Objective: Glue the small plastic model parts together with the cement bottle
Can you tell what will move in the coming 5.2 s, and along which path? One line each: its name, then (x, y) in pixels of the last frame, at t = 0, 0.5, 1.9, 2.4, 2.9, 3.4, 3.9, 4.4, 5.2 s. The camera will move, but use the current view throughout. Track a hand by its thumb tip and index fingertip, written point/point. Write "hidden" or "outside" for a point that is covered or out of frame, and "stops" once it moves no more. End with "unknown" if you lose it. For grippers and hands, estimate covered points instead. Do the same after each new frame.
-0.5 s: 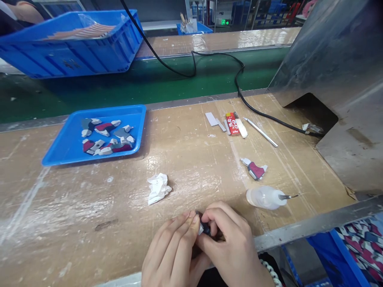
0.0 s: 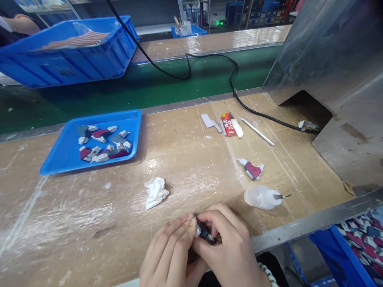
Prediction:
right hand: (203, 226)/(197, 228) (201, 224)/(196, 238) (196, 224)/(200, 234) (197, 224)/(204, 235) stops

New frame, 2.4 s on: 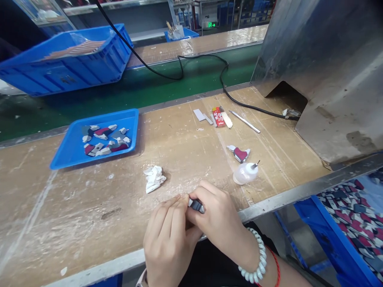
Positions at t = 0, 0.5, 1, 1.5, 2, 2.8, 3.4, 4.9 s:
grey, maroon and white model part: (195, 205) (195, 205) (196, 205) (196, 205) (196, 205) (196, 205) (194, 205) outside
left hand: (195, 208)/(190, 202) (196, 206)/(191, 201) (194, 206)/(191, 202) (194, 206)/(191, 202) (193, 206)/(190, 202) (195, 208)/(190, 202) (193, 207)/(190, 194) outside/(164, 284)
right hand: (191, 203)/(196, 210) (189, 204)/(197, 210) (190, 203)/(198, 211) (190, 203)/(197, 211) (189, 204)/(196, 211) (189, 204)/(195, 211) (190, 210)/(187, 204) unknown

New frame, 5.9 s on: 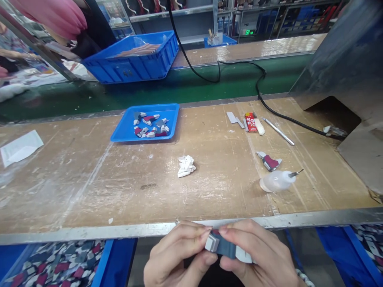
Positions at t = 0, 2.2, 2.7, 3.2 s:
grey, maroon and white model part: (225, 246) (218, 255) (221, 265) (221, 255)
left hand: (214, 254)/(211, 240) (227, 272)/(223, 244) (239, 282)/(232, 256) (243, 281)/(231, 243)
right hand: (224, 265)/(218, 240) (227, 276)/(227, 241) unknown

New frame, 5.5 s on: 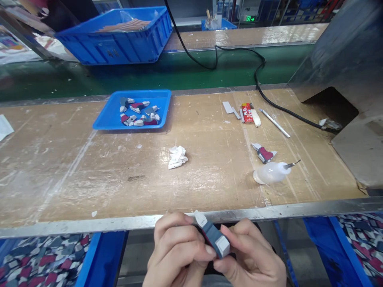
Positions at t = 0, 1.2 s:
left hand: (209, 237)/(211, 257) (209, 238)/(208, 229)

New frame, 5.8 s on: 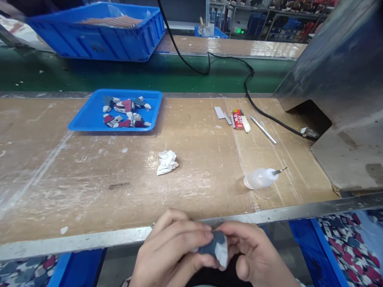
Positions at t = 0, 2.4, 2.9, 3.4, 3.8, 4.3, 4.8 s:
grey, maroon and white model part: (214, 246) hidden hidden (219, 215) (220, 212) stops
translucent needle-tip cement bottle: (260, 179) hidden (274, 214) (282, 215) (287, 216) (279, 221) (277, 227)

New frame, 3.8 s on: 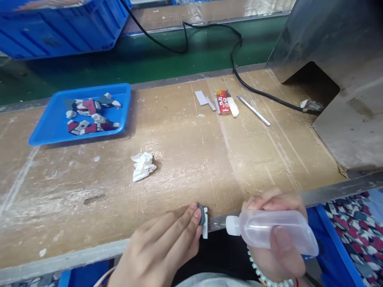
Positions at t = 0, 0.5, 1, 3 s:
grey, maroon and white model part: (202, 219) (202, 218) (201, 217) outside
translucent needle-tip cement bottle: (272, 231) (258, 245) (257, 249) (236, 191)
left hand: (196, 228)/(202, 221) (195, 219)/(202, 220) (196, 220)/(204, 219) outside
right hand: (274, 226)/(268, 215) (254, 259)/(261, 227) (253, 263)/(256, 228) outside/(198, 268)

